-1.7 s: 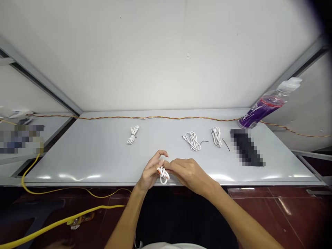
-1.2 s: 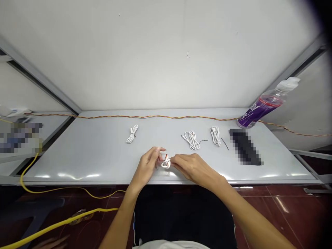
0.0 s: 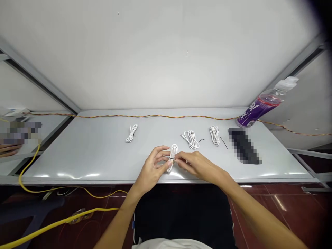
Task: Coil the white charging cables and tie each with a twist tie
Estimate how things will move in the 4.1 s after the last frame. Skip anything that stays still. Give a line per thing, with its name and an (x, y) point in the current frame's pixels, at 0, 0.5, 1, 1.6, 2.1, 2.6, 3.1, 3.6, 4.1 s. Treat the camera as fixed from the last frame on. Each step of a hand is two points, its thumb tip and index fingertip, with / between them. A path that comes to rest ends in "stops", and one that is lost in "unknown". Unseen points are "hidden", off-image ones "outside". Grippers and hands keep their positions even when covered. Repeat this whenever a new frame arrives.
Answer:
white charging cable: (172, 158) (173, 157) (172, 156) (171, 160) (174, 170) (171, 163) (169, 160) stops
left hand: (172, 161)/(169, 149) (170, 163)/(172, 152) (161, 160)/(167, 152) (175, 162)/(178, 158) (166, 164)/(179, 161) (164, 159)/(165, 145) (172, 164)/(173, 162) (170, 163)/(171, 163) (171, 165)/(170, 166)
right hand: (178, 163)/(176, 165) (178, 161)/(178, 166) (178, 158)/(178, 163) (180, 164)/(176, 164) (180, 165)/(180, 173) (178, 166)/(175, 166) stops

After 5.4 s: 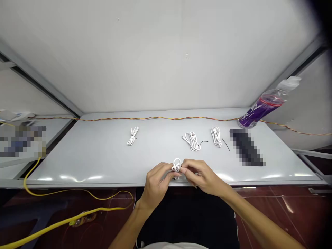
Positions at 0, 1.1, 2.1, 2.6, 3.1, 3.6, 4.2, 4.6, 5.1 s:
white charging cable: (176, 166) (147, 136) (143, 136) stops
white charging cable: (192, 141) (192, 141) (192, 141) (188, 143) (181, 145) (185, 150) (190, 149) (194, 157) (189, 158)
black twist tie: (177, 170) hidden (143, 134) stops
left hand: (177, 172)/(179, 171) (149, 133)/(144, 128) (185, 150)/(185, 140) (186, 151)/(184, 148) (156, 139)/(160, 147) (181, 148)/(174, 131) (168, 139)/(163, 130) (135, 149)/(138, 145) unknown
right hand: (182, 169)/(183, 177) (185, 156)/(181, 157) (201, 148)/(196, 143) (196, 149)/(194, 150) (186, 158)/(185, 150) (189, 157)/(190, 159) (208, 145)/(206, 145) (275, 161)/(272, 158) unknown

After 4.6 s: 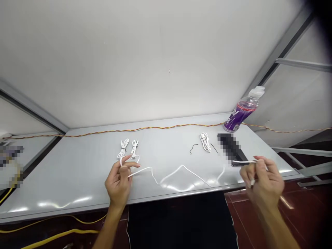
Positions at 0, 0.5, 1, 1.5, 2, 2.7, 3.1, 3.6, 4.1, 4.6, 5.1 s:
white charging cable: (182, 167) (178, 168) (174, 169) (174, 169) (174, 173) (172, 169) (175, 165) (173, 157) (181, 166) (179, 169) (173, 164)

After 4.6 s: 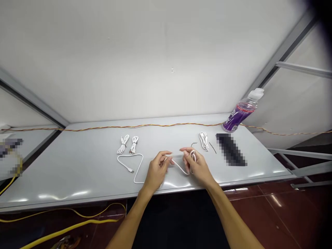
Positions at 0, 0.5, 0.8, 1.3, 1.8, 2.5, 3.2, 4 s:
white charging cable: (177, 165) (172, 160) (181, 156) (185, 157) (173, 163) (183, 152) (182, 153) (174, 154)
left hand: (172, 158)/(173, 155) (170, 152)/(170, 151) (170, 163)/(170, 159) (175, 171)/(172, 158) (165, 162)/(165, 151) (167, 162)/(170, 157) (169, 159)/(167, 157) (169, 155)/(168, 157)
right hand: (185, 152)/(181, 151) (179, 155)/(179, 161) (186, 148)/(191, 155) (180, 149)/(182, 148) (171, 170)/(174, 170) (178, 148)/(176, 150) (178, 146)/(181, 156) (171, 145)/(166, 146)

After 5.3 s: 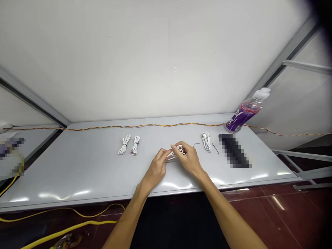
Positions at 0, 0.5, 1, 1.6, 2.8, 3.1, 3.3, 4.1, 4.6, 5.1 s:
white charging cable: (175, 152) (172, 156) (168, 149) (165, 148) (170, 153) (171, 162) (171, 163) (172, 162) (170, 148) (167, 150)
black twist tie: (196, 144) (196, 144) (196, 144) (177, 147) hidden hidden hidden hidden hidden (170, 148)
left hand: (167, 158)/(177, 150) (173, 158)/(177, 149) (166, 153)/(169, 145) (165, 152)/(166, 144) (163, 151)/(168, 153) (168, 157)/(167, 161) (168, 157)/(166, 155) (167, 155)/(169, 151) (170, 141)/(170, 145) (170, 145)/(169, 142)
right hand: (173, 146)/(174, 151) (176, 151)/(177, 156) (195, 145)/(192, 141) (181, 149)/(180, 152) (170, 159)/(171, 149) (177, 161)/(163, 155) (177, 162)/(164, 154) (177, 161)/(169, 164) (173, 149)/(170, 151) (175, 151)/(170, 151)

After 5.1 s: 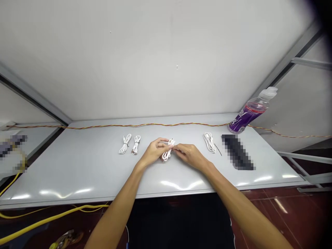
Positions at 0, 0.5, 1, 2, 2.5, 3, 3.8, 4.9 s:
white charging cable: (168, 150) (173, 147) (170, 147) (168, 144) (162, 138) (145, 141) (143, 143) (143, 143)
white charging cable: (209, 142) (209, 142) (209, 142) (209, 142) (209, 142) (209, 142) (208, 139) (168, 145)
black twist tie: (172, 148) (175, 148) (172, 146) (173, 145) (164, 139) (156, 141) (143, 142) (143, 142)
left hand: (171, 145)/(171, 142) (172, 148)/(174, 144) (167, 141)/(170, 142) (170, 145)/(170, 142) (162, 140)/(161, 133) (147, 142)/(144, 134) (110, 137)/(115, 135) (169, 142)/(167, 135)
right hand: (176, 151)/(171, 151) (177, 148)/(176, 151) (176, 149)/(173, 151) (178, 145)/(175, 147) (183, 139)/(179, 142) (183, 139)/(178, 142) (206, 138)/(210, 136) (181, 133)/(179, 133)

